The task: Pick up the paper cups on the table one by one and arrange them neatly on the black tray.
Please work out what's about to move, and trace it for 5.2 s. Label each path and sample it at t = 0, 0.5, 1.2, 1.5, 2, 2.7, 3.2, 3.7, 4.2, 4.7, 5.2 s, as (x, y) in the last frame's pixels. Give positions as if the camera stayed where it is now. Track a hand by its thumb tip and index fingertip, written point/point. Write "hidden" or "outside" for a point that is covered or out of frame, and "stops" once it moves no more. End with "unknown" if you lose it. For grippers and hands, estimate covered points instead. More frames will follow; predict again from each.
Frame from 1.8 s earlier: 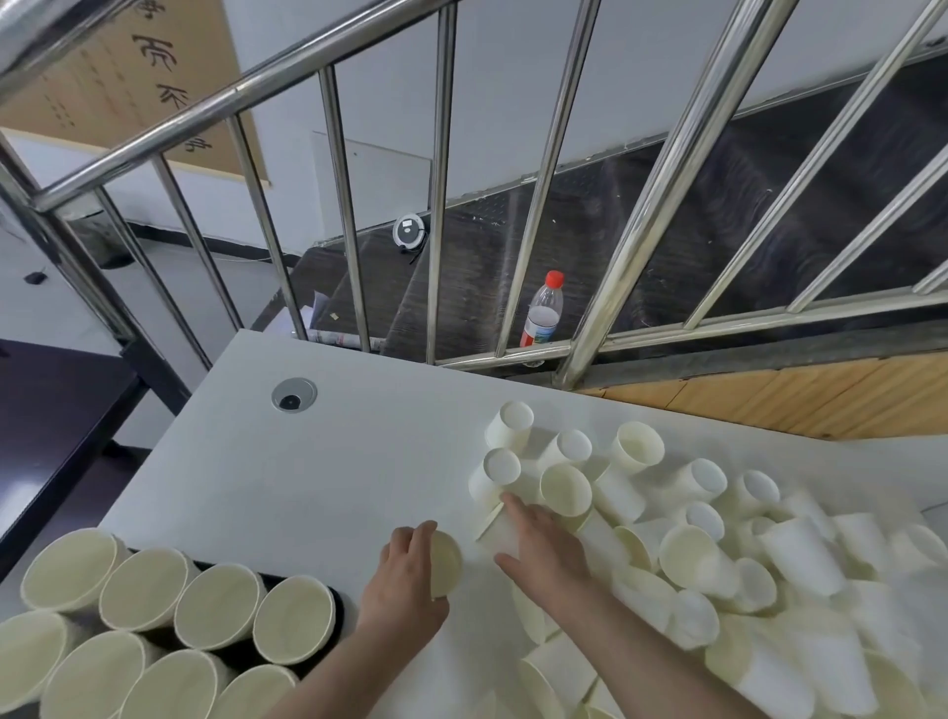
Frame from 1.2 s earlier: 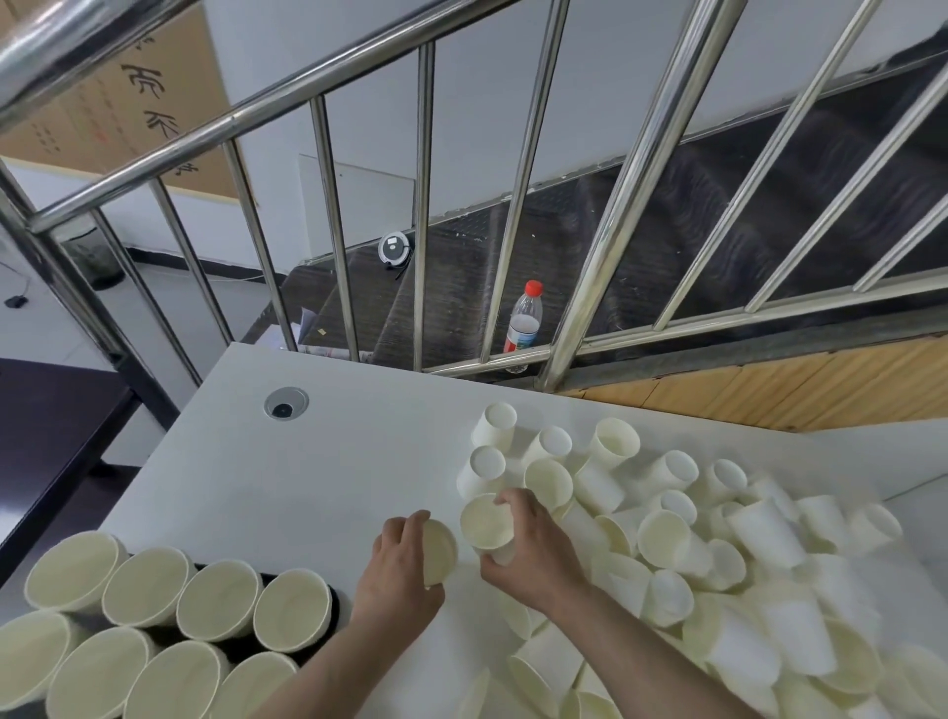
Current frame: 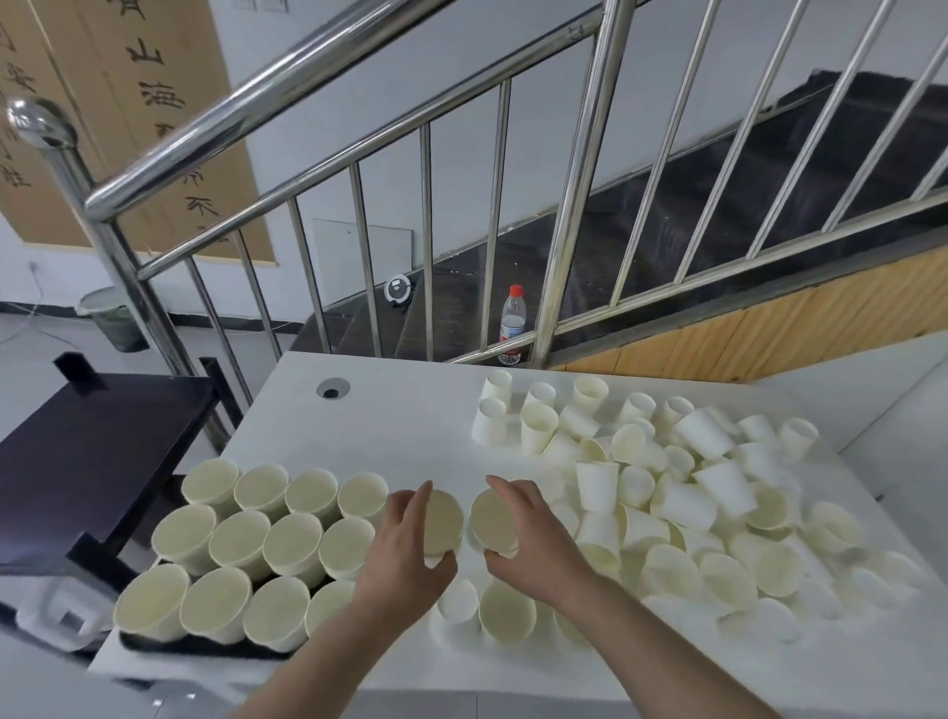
white paper cup: (438, 523) (293, 558) (268, 598) (269, 611) stops
white paper cup: (496, 522) (368, 561) (335, 596) (334, 616) (338, 618) (330, 613) stops
white paper cup: (489, 421) (489, 421) (489, 421) (489, 421) (489, 421) (489, 421) (489, 421) (489, 421) (484, 421) (467, 424) (442, 452)
left hand: (449, 552)/(428, 479) (304, 588)/(298, 508) (275, 622)/(272, 542) (275, 632)/(278, 551) (276, 629)/(284, 561) (406, 559)/(408, 521) (493, 524)/(489, 490) (463, 441)/(460, 416) (455, 426)/(452, 406) (469, 427)/(437, 390) (438, 450)/(443, 408)
right hand: (486, 547)/(488, 472) (343, 594)/(349, 510) (306, 626)/(320, 543) (306, 643)/(323, 557) (317, 638)/(332, 569) (432, 558)/(443, 517) (528, 532)/(530, 495) (501, 453)/(505, 424) (486, 419)/(484, 396) (477, 396)/(473, 399) (491, 396)/(490, 374)

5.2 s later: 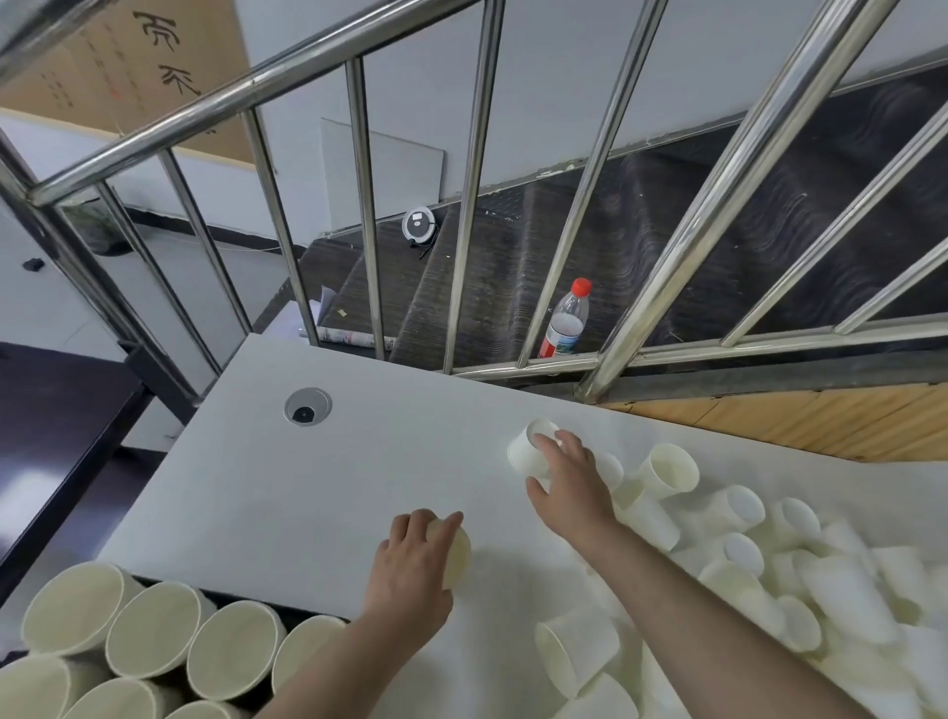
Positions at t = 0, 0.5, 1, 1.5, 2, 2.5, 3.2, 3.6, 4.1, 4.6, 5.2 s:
white paper cup: (449, 556) (444, 563) (454, 567) (476, 571) (443, 558) (454, 563) outside outside outside outside outside
white paper cup: (532, 449) (523, 468) (497, 530) (503, 561) (519, 573) (510, 573) outside outside outside outside outside
left hand: (444, 572)/(460, 497) (468, 583)/(450, 500) (515, 585)/(474, 493) (510, 618)/(490, 539) (452, 587)/(461, 516) (461, 585)/(466, 515) outside/(459, 684) outside outside outside outside
right hand: (531, 474)/(534, 435) (526, 464)/(523, 436) (524, 497)/(505, 509) (504, 560)/(506, 521) (546, 568)/(525, 548) (507, 605)/(497, 529) outside/(531, 669) outside outside outside outside

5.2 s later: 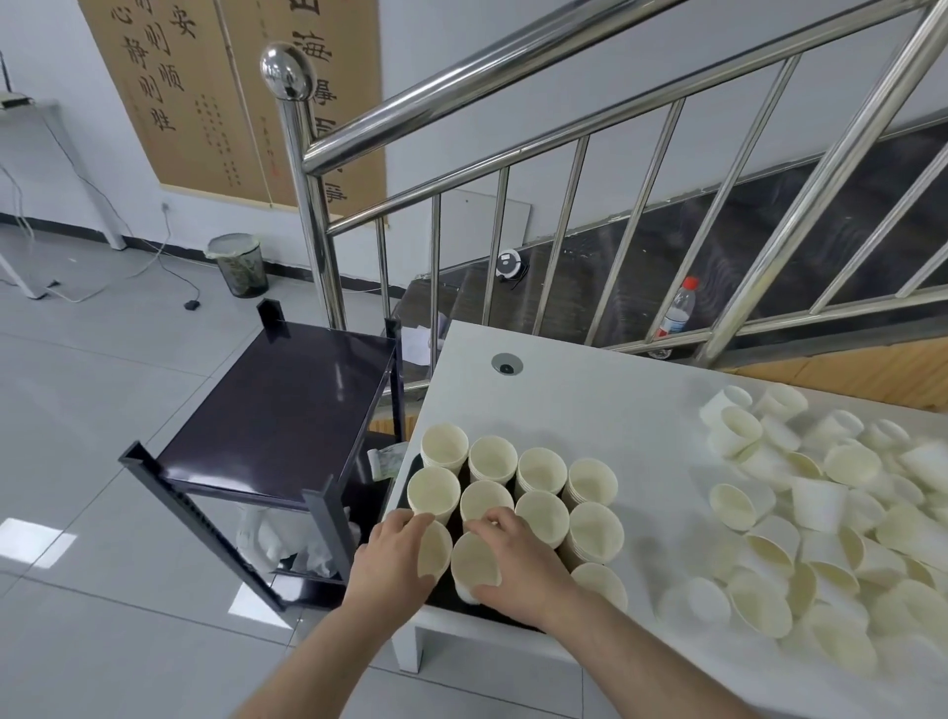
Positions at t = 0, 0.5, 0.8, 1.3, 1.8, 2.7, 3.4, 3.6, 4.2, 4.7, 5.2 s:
white paper cup: (741, 506) (741, 506) (741, 506) (741, 506) (741, 506) (742, 493) (703, 443) (699, 443) (704, 445) (768, 494) (762, 542)
white paper cup: (733, 431) (733, 431) (733, 431) (733, 431) (733, 431) (733, 431) (733, 430) (726, 434) (718, 439) (765, 484) (763, 530)
left hand: (434, 567)/(433, 508) (452, 555)/(449, 502) (527, 545)/(526, 494) (741, 564)/(738, 516) (779, 549)/(774, 505) (722, 466)/(712, 434) (713, 458)/(696, 408) (706, 457)/(690, 410) (711, 460)/(694, 412) (773, 515)/(753, 453) (759, 562)/(744, 490)
right hand: (478, 583)/(465, 517) (488, 578)/(474, 515) (551, 567)/(536, 504) (777, 577)/(770, 517) (823, 560)/(814, 510) (739, 487)/(740, 461) (740, 426)/(743, 409) (730, 434)/(733, 403) (730, 437)/(724, 404) (790, 496)/(781, 443) (793, 550)/(782, 487)

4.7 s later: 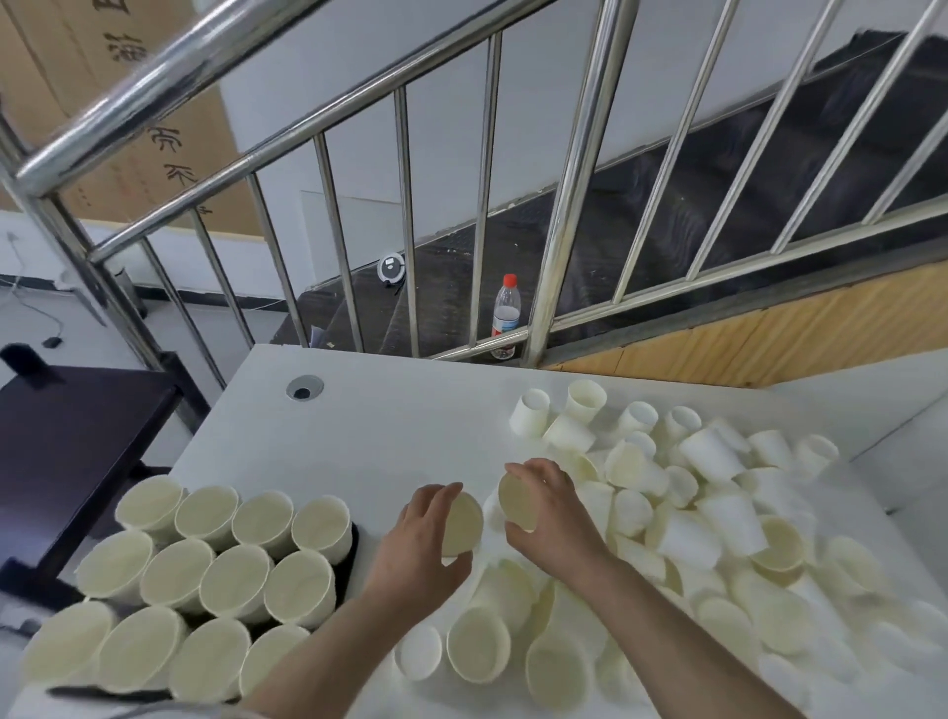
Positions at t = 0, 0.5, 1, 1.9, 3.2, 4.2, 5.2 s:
white paper cup: (458, 525) (408, 586) (235, 611) (197, 661) (203, 665) stops
white paper cup: (520, 498) (488, 560) (335, 607) (271, 662) hidden hidden hidden
left hand: (470, 546)/(460, 477) (416, 612)/(412, 528) (237, 644)/(252, 551) (203, 691)/(227, 594) (354, 624)/(365, 567) (494, 480)/(494, 445) (473, 432)/(471, 405)
right hand: (507, 518)/(506, 458) (469, 589)/(469, 516) (299, 645)/(299, 562) (246, 698)/(251, 606) (398, 629)/(404, 561) (537, 504)/(541, 463) (526, 406)/(519, 388)

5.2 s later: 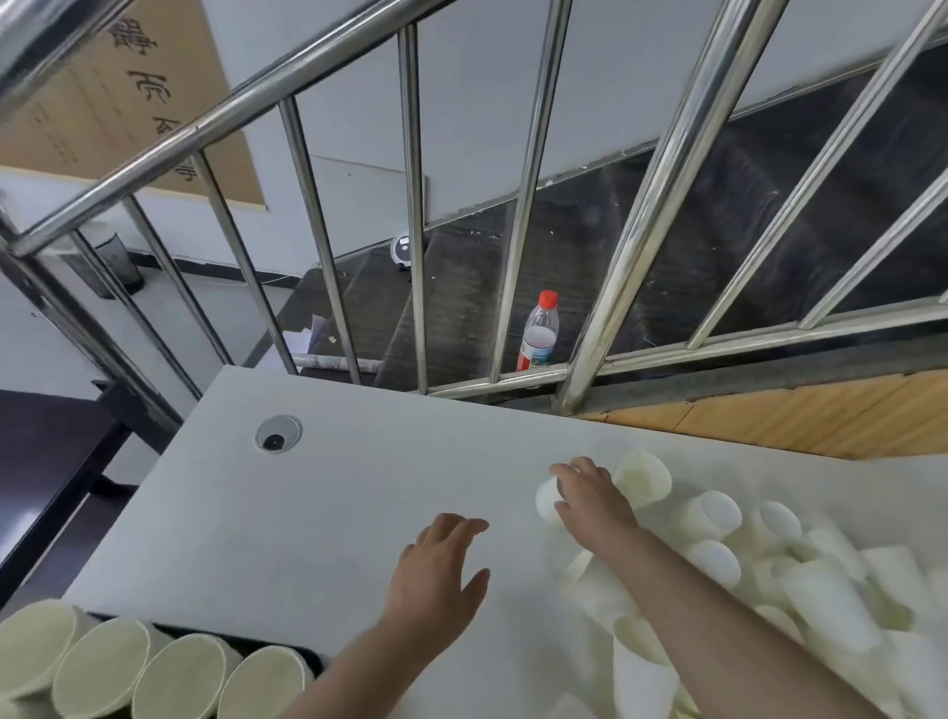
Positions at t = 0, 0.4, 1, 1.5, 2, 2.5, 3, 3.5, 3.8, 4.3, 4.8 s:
white paper cup: (555, 498) (532, 565) (497, 614) (509, 625) (516, 624) (482, 620) (483, 636) (471, 680) outside outside outside
white paper cup: (644, 670) (644, 670) (644, 670) (640, 683) (621, 665) (548, 647) (543, 652) (547, 701) outside outside outside
left hand: (488, 558)/(488, 510) (541, 603)/(499, 503) (509, 644)/(513, 552) (518, 655)/(527, 565) (523, 654)/(534, 565) (477, 646)/(494, 565) (479, 663)/(494, 582) outside/(479, 627) outside outside outside
right hand: (561, 492)/(551, 461) (552, 543)/(544, 517) (603, 632)/(624, 582) (606, 644)/(629, 612) (614, 634)/(631, 653) (532, 665)/(537, 659) (531, 672)/(530, 595) outside/(531, 633) outside outside outside

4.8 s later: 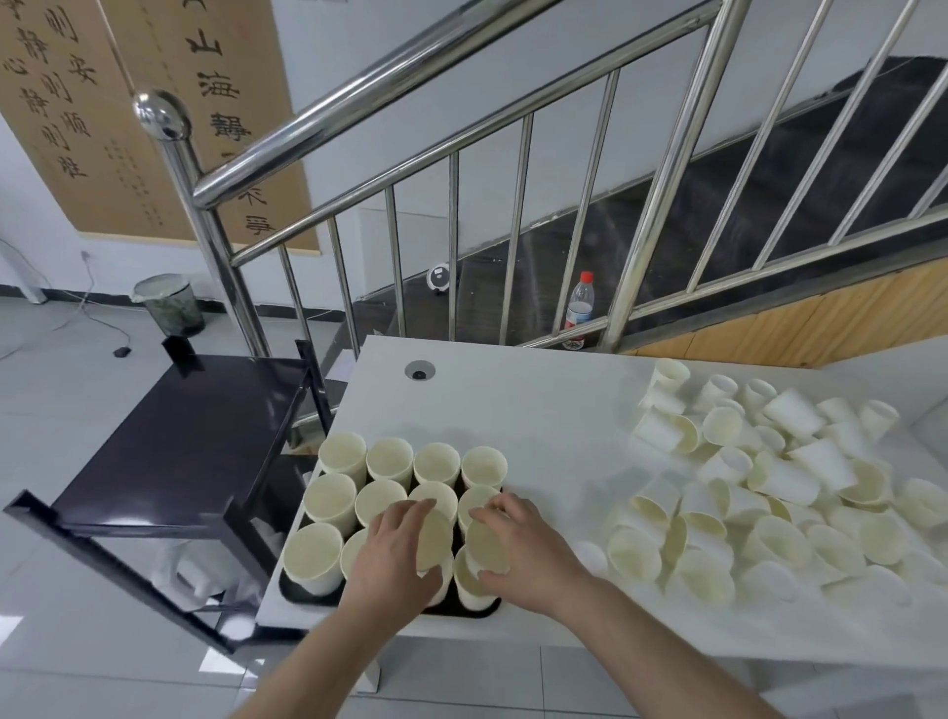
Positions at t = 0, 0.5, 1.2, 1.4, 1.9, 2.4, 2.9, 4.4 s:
white paper cup: (431, 541) (435, 561) (436, 564) (431, 562) (418, 558) (418, 558) hidden hidden
white paper cup: (487, 544) (475, 566) (476, 571) (476, 567) (476, 567) (476, 567) hidden hidden
white paper cup: (659, 428) (659, 428) (659, 428) (659, 428) (659, 428) (659, 428) (659, 428) (619, 434)
white paper cup: (729, 428) (729, 428) (729, 428) (729, 428) (729, 428) (729, 428) (729, 428) (705, 416)
left hand: (439, 557)/(431, 488) (439, 579)/(442, 512) (449, 566)/(447, 513) (472, 549)/(469, 501) (645, 535)/(638, 488) (682, 482)/(672, 445) (641, 423)/(634, 398) (652, 422)/(632, 391)
right hand: (479, 565)/(468, 503) (469, 582)/(459, 517) (476, 583)/(470, 519) (498, 565)/(492, 504) (669, 547)/(659, 488) (714, 506)/(703, 460) (673, 441)/(670, 414) (684, 413)/(681, 392)

